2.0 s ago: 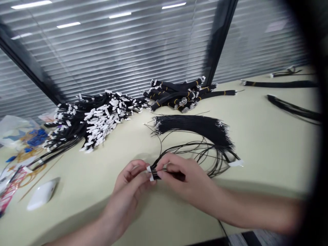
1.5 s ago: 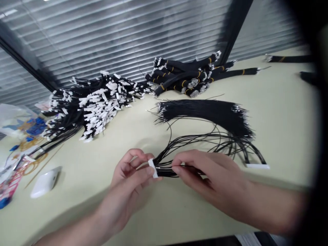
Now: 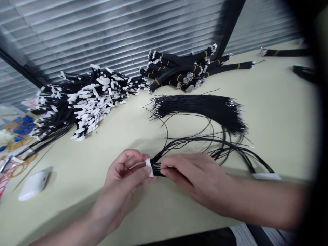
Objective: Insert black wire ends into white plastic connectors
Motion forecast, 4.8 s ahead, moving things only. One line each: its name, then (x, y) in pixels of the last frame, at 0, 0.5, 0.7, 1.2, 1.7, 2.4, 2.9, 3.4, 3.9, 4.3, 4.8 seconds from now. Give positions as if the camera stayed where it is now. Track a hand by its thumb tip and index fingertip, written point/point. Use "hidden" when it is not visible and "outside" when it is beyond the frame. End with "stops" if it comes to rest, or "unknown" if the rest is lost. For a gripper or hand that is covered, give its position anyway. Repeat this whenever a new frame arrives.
black wire harness with white connectors: (200, 143) (181, 163) (183, 161) (182, 160) (201, 142) (201, 144) (201, 144) (202, 144) (203, 144) stops
single black wire: hidden hidden (173, 138) (174, 125) (160, 167) stops
left hand: (150, 167)/(141, 161) (147, 166)/(147, 158) (151, 165)/(150, 160) (152, 166)/(150, 160) (151, 167)/(145, 156) (154, 170)/(146, 160) stops
right hand: (167, 169)/(165, 173) (177, 129)/(177, 133) (175, 135)/(177, 138) (182, 127)/(180, 131) (167, 167)/(165, 173) (168, 167)/(167, 171) (168, 167)/(168, 171) (173, 165)/(169, 171) stops

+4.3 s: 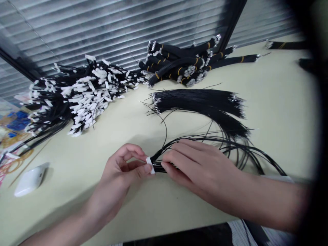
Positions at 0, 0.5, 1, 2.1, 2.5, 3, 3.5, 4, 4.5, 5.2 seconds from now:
black wire harness with white connectors: (205, 139) (206, 139) (206, 138) (204, 139) (205, 139) (205, 139) (206, 140) (218, 141) (186, 155) (154, 168)
left hand: (153, 166)/(143, 159) (153, 166)/(144, 158) (153, 166)/(143, 159) (152, 166)/(143, 160) (153, 166)/(143, 161) (152, 167)/(143, 162) (154, 167)/(145, 161) (156, 163)/(151, 152) (137, 154)/(133, 149) (99, 134)/(101, 129)
right hand: (173, 162)/(169, 169) (172, 162)/(169, 169) (172, 162)/(167, 167) (171, 161)/(171, 170) (169, 161)/(167, 168) (166, 163)/(167, 168) (166, 163)/(164, 167) (163, 158)/(163, 160) (220, 124)/(210, 124) (199, 115)/(196, 107)

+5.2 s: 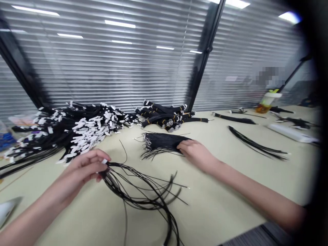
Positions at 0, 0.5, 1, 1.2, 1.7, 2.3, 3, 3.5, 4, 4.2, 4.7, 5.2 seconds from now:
black wire harness with white connectors: (146, 195) (163, 211) (161, 197) (158, 197) (133, 187) (132, 187) (132, 187) (131, 189) (130, 192) (155, 200) (155, 200) (157, 197)
single black wire: hidden hidden (151, 142) (138, 176) (132, 186) (131, 187) (134, 185) (135, 187) (133, 190) hidden hidden hidden
left hand: (110, 163)/(111, 160) (124, 184)/(126, 181) (122, 179)/(123, 176) (127, 184)/(127, 181) (125, 186)/(124, 183) (125, 187)/(123, 183) (126, 187)/(124, 184) (130, 189)/(128, 187) (130, 189)/(128, 189) (129, 187)/(126, 188) stops
right hand: (177, 155)/(176, 149) (151, 156)/(151, 151) (152, 143)/(153, 145) (144, 172)/(143, 177) (140, 186)/(138, 193) (138, 184)/(136, 189) (144, 184)/(141, 192) (146, 190)/(139, 193) (138, 193)/(137, 196) (142, 165)/(142, 170) (146, 165)/(148, 167) (156, 146)/(155, 149)

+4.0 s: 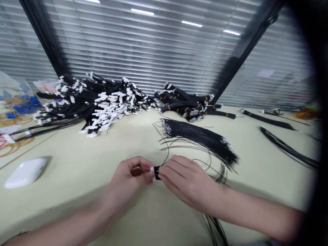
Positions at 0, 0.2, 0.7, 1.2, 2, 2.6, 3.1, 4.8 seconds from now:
black wire harness with white connectors: (158, 173) (188, 187) (189, 187) (191, 184) (160, 168) (159, 168) (159, 168) (171, 165)
single black wire: hidden hidden hidden (181, 127) (161, 168) (161, 169) (161, 168) (164, 184)
left hand: (158, 171)/(154, 170) (156, 168)/(152, 168) (157, 168)/(153, 169) (155, 167)/(151, 167) (154, 168)/(151, 164) (155, 169)/(150, 165) (155, 168)/(151, 164) (155, 168)/(152, 162)
right hand: (165, 176)/(162, 178) (170, 149)/(169, 154) (168, 149)/(169, 152) (185, 132)/(183, 135) (174, 173)/(168, 175) (173, 170)/(170, 174) (173, 171)/(172, 176) (177, 178)/(170, 184)

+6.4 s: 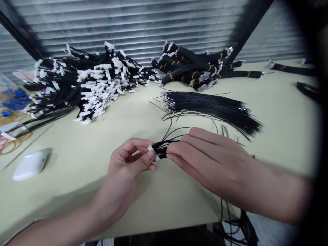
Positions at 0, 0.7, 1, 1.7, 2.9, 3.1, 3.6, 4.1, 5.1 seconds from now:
black wire harness with white connectors: (163, 148) (202, 164) (207, 163) (210, 163) hidden (266, 162) (244, 171) (232, 181) (229, 173)
single black wire: hidden hidden hidden (183, 94) hidden outside (245, 207) (232, 203) (235, 213)
right hand: (181, 153)/(172, 158) (177, 106)/(173, 109) (174, 109)/(174, 106) (180, 96)/(179, 96) unknown

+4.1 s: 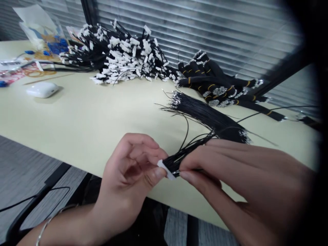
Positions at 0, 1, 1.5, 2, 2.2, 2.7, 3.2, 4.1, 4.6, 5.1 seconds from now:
black wire harness with white connectors: (187, 150) (187, 141) (190, 141) (184, 139) (185, 137) (186, 141) (186, 140) (187, 138) stops
single black wire: (178, 172) (172, 168) (171, 164) (173, 162) (174, 161) (178, 167) (177, 164) (172, 166) stops
left hand: (162, 167)/(154, 150) (164, 165)/(154, 156) (162, 164)/(155, 154) (157, 165)/(148, 153) (157, 165)/(149, 154) (156, 164)/(146, 151) stops
right hand: (199, 168)/(186, 180) (193, 169)/(189, 192) (188, 171)/(189, 196) (190, 167)/(191, 191) (189, 160)/(184, 176) (190, 170)/(183, 172) (192, 169)/(182, 169) (194, 167)/(187, 184) (195, 167)/(185, 181) (194, 166)/(190, 187)

